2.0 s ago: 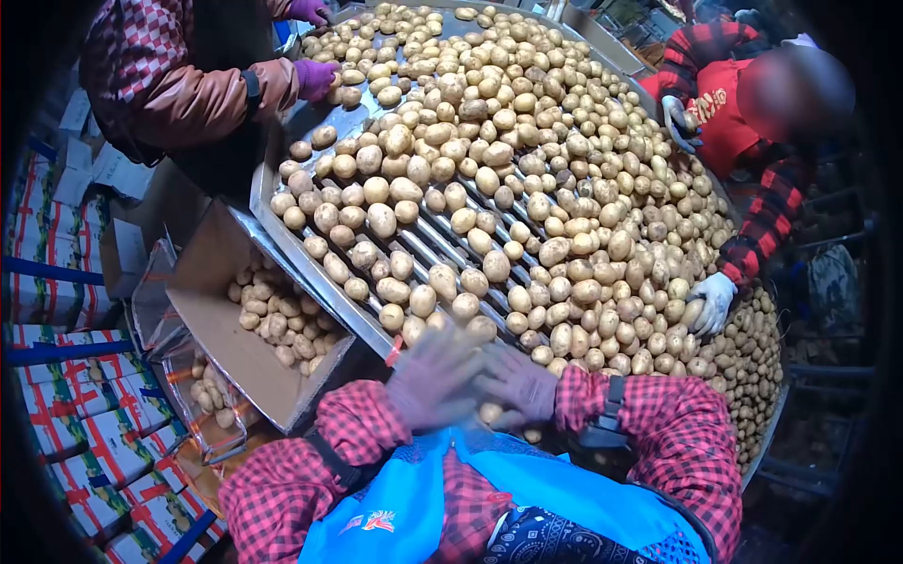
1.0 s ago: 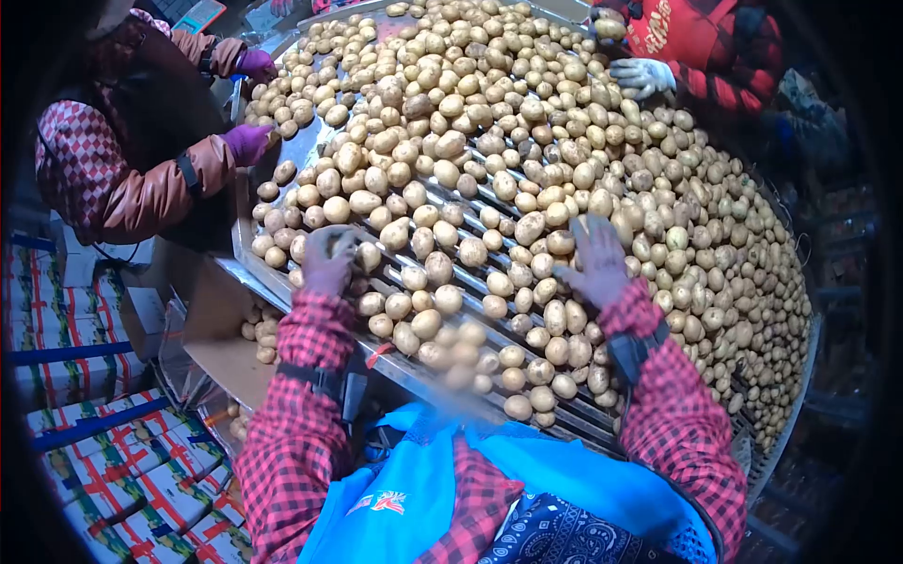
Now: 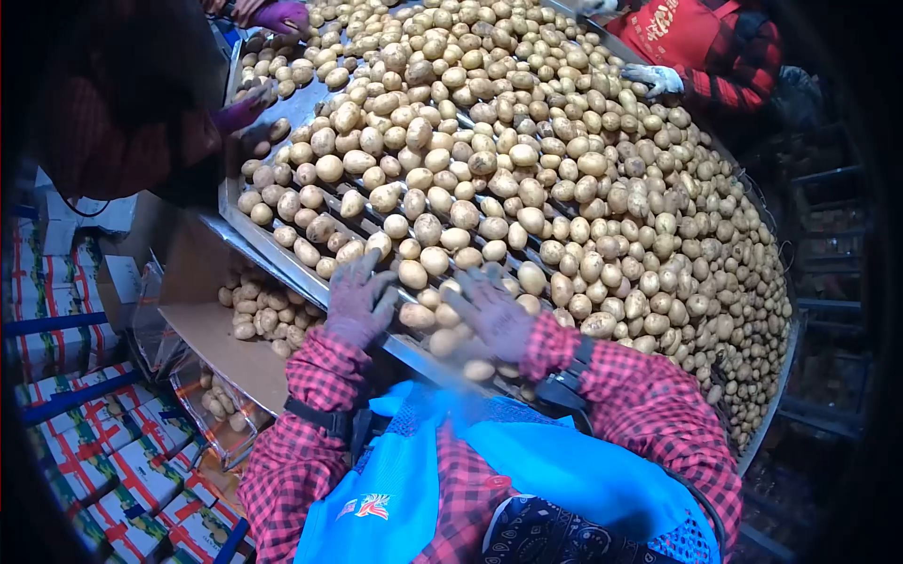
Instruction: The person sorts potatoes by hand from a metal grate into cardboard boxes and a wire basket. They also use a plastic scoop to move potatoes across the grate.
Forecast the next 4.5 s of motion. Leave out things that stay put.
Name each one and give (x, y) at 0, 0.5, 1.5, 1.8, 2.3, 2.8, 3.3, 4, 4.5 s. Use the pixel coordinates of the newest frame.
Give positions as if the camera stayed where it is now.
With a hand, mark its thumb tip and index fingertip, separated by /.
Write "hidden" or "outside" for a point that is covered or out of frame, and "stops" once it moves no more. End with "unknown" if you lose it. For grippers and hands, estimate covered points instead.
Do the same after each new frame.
handful of small potatoes: hidden hidden hidden hidden (403, 329) (405, 321) (426, 317) (428, 322) (432, 325)
left hand: (392, 294)/(390, 275) (414, 311)/(414, 283) (415, 304)/(410, 273) (413, 306)/(407, 273) (429, 326)/(415, 283) (374, 301)/(410, 286) (395, 291)/(431, 283) (447, 334)/(450, 300) (442, 322)/(454, 295)
right hand: (463, 342)/(454, 292) (546, 276)/(559, 237) (454, 348)/(450, 334) (454, 350)/(448, 320) (412, 356)/(399, 306) (548, 207)/(565, 203) (504, 205)/(510, 188) (532, 221)/(530, 208) (539, 188)/(540, 182)

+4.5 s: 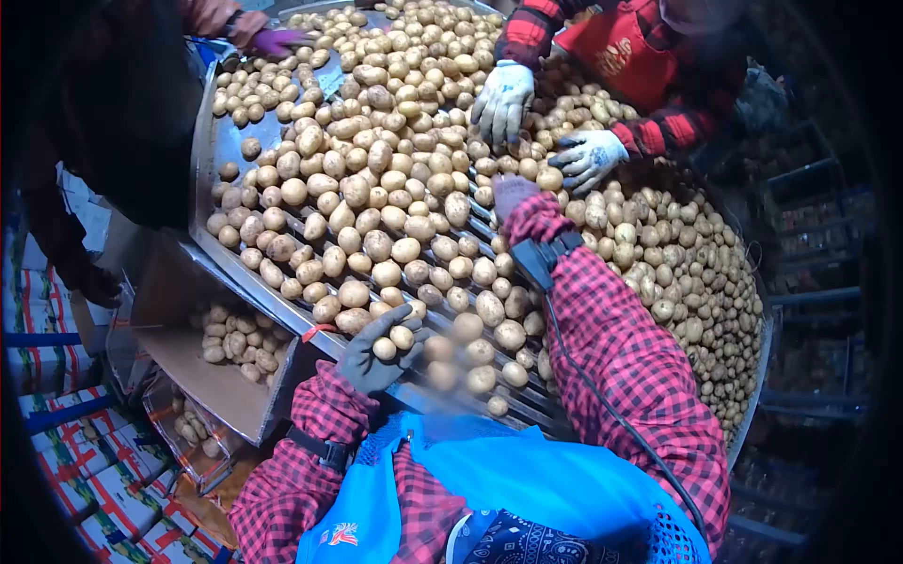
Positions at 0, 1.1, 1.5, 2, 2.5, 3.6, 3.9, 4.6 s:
handful of small potatoes: (394, 343) (386, 351) (383, 351) (371, 343) (344, 363) hidden hidden hidden
left hand: (403, 339)/(413, 312) (388, 338)/(399, 300) (390, 341)/(401, 302) (351, 315)/(386, 299) (354, 350)/(356, 323) (351, 408)/(362, 397) (199, 491)/(193, 475) (337, 355)/(333, 333)
right hand: (497, 206)/(498, 201) (484, 223)/(479, 196) (478, 226)/(478, 210) (388, 332)/(373, 311) (373, 360)/(337, 332) (339, 422)/(298, 389) (371, 358)/(356, 320) (437, 313)/(441, 268)

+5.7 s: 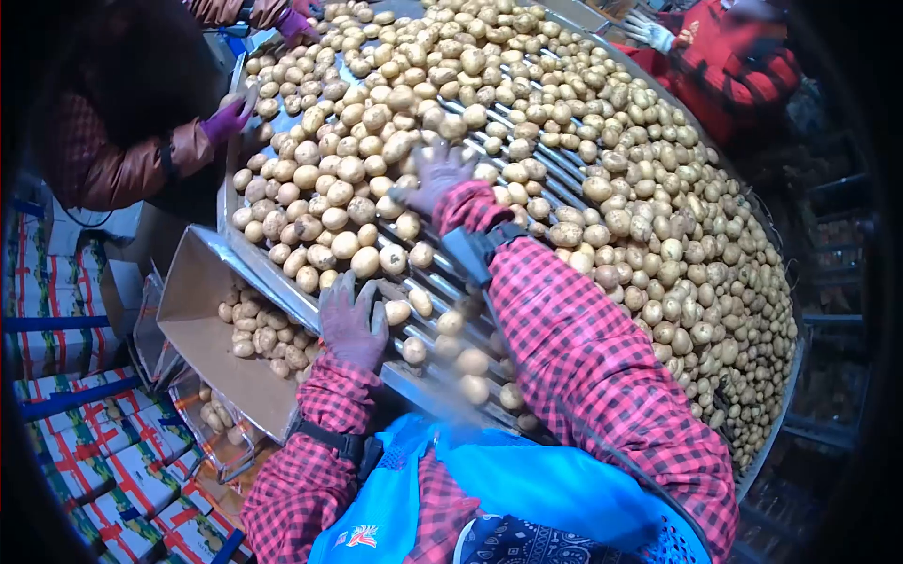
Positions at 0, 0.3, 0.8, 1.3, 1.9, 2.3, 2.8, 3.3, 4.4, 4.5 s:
left hand: (380, 309)/(371, 283) (379, 309)/(370, 284) (378, 310)/(368, 285) (381, 308)/(370, 283) (405, 325)/(428, 308) (412, 333)/(440, 311) (415, 333)/(435, 305) (408, 335)/(425, 298) (397, 323)/(424, 299) (395, 323)/(422, 299)
right hand: (393, 194)/(419, 145) (431, 343)/(414, 289) (401, 312)/(388, 277) (466, 212)/(456, 197) (501, 263)/(511, 231) (526, 219)/(528, 188) (485, 216)/(492, 203) (566, 246)/(600, 217) (481, 335)/(488, 281) (482, 320)/(486, 275)

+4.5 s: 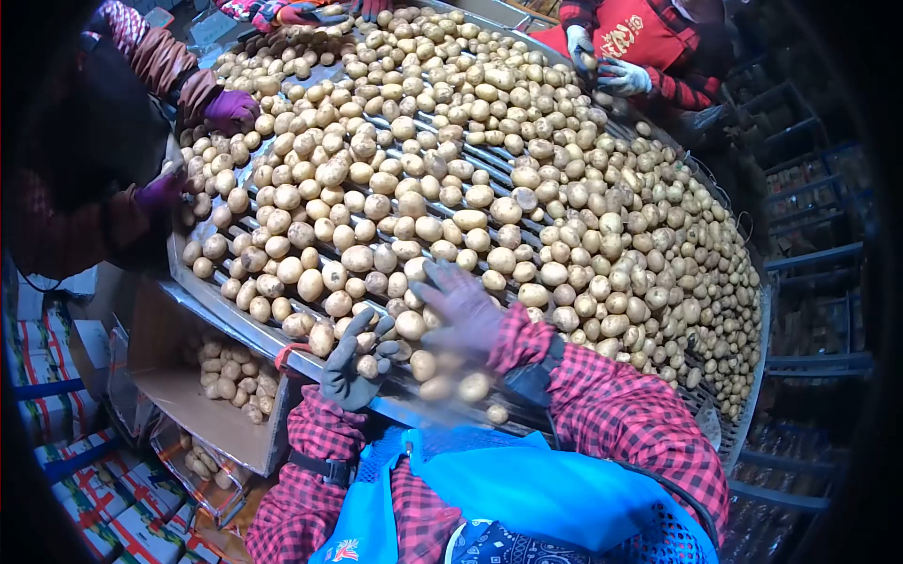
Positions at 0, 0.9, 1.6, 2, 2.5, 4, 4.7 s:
handful of small potatoes: (368, 365) (380, 365) (367, 357) (269, 422) hidden hidden hidden
left hand: (345, 337)/(368, 311) (365, 340)/(387, 312) (377, 365)/(379, 316) (273, 431)/(259, 393) (257, 413)/(273, 396) (361, 341)/(357, 317) (359, 341)/(352, 316)
right hand: (430, 322)/(426, 277) (475, 274)/(478, 241) (518, 200)/(506, 174) (457, 306)/(448, 257) (335, 423)/(290, 392) (310, 248)/(323, 191) (371, 226)/(393, 171)

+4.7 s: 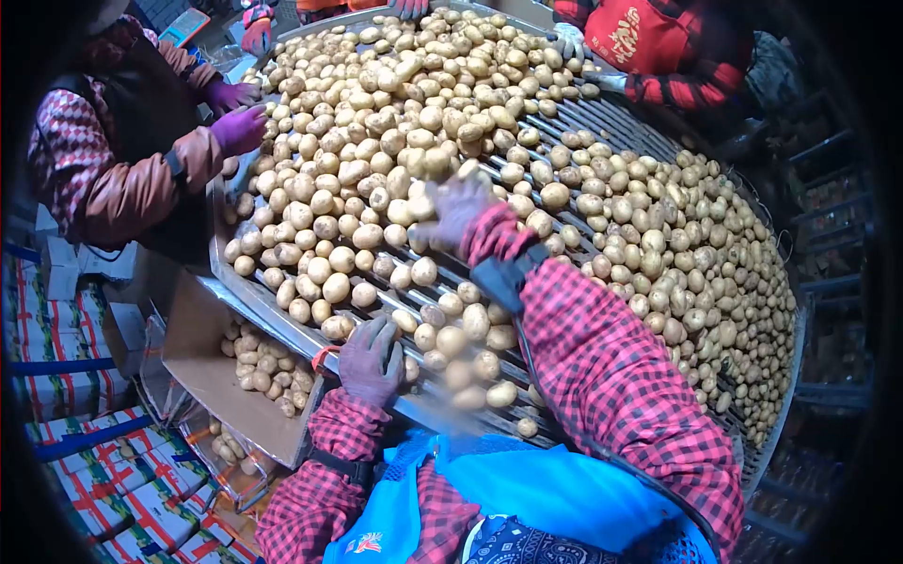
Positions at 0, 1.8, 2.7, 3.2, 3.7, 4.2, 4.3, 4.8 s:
oblong blemished potato: hidden hidden hidden (564, 341) (527, 358) stops
left hand: (398, 348)/(392, 324) (255, 378)/(263, 363) (370, 347)/(363, 313) (396, 346)/(381, 311) (389, 340)/(380, 317) (396, 346)/(389, 311) stops
right hand: (416, 235)/(439, 181) (481, 286)/(496, 234) (423, 311)/(409, 253) (593, 337)/(632, 300) (533, 348)/(550, 303) (556, 265)/(585, 224) (513, 245)/(546, 197) (491, 391)/(496, 338)

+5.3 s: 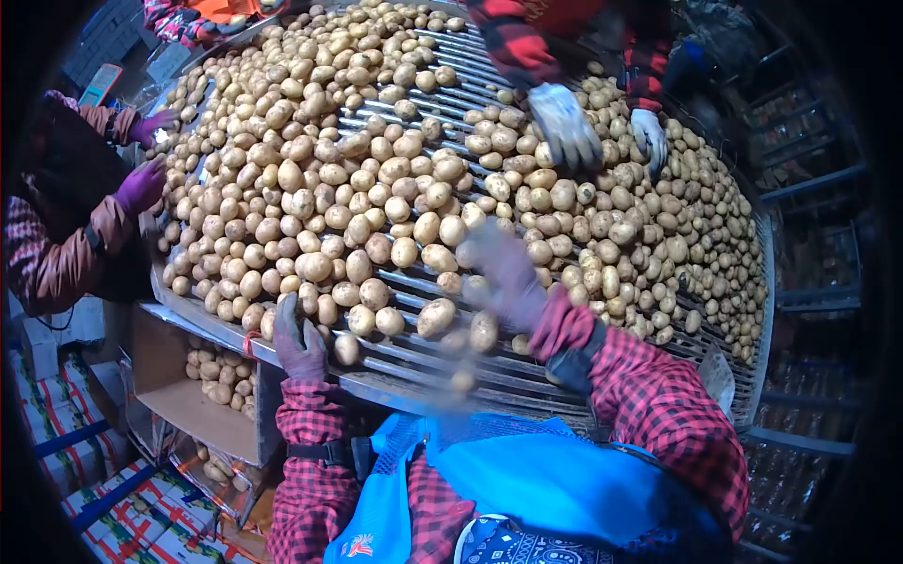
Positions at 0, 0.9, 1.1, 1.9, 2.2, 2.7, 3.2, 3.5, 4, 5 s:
oblong blemished potato: (436, 317) (436, 317) (436, 317) (339, 364) (299, 383) (229, 472) hidden hidden hidden hidden
left hand: (308, 324)/(292, 296) (309, 319)/(297, 298) (311, 322)/(298, 300) (413, 375)/(409, 326) (286, 384)/(288, 351) (218, 472)/(215, 462) (246, 383)/(221, 369) (319, 320)/(297, 300) (317, 320)/(298, 299) (346, 365)/(338, 345)
right hand: (463, 290)/(464, 241) (452, 343)/(451, 284) (479, 357)/(480, 305) (418, 294)/(400, 291) (439, 285)/(418, 293) (386, 321)/(380, 315) (589, 268)/(605, 246) (490, 293)/(499, 258) (459, 387)/(434, 355) (431, 382)/(422, 369)

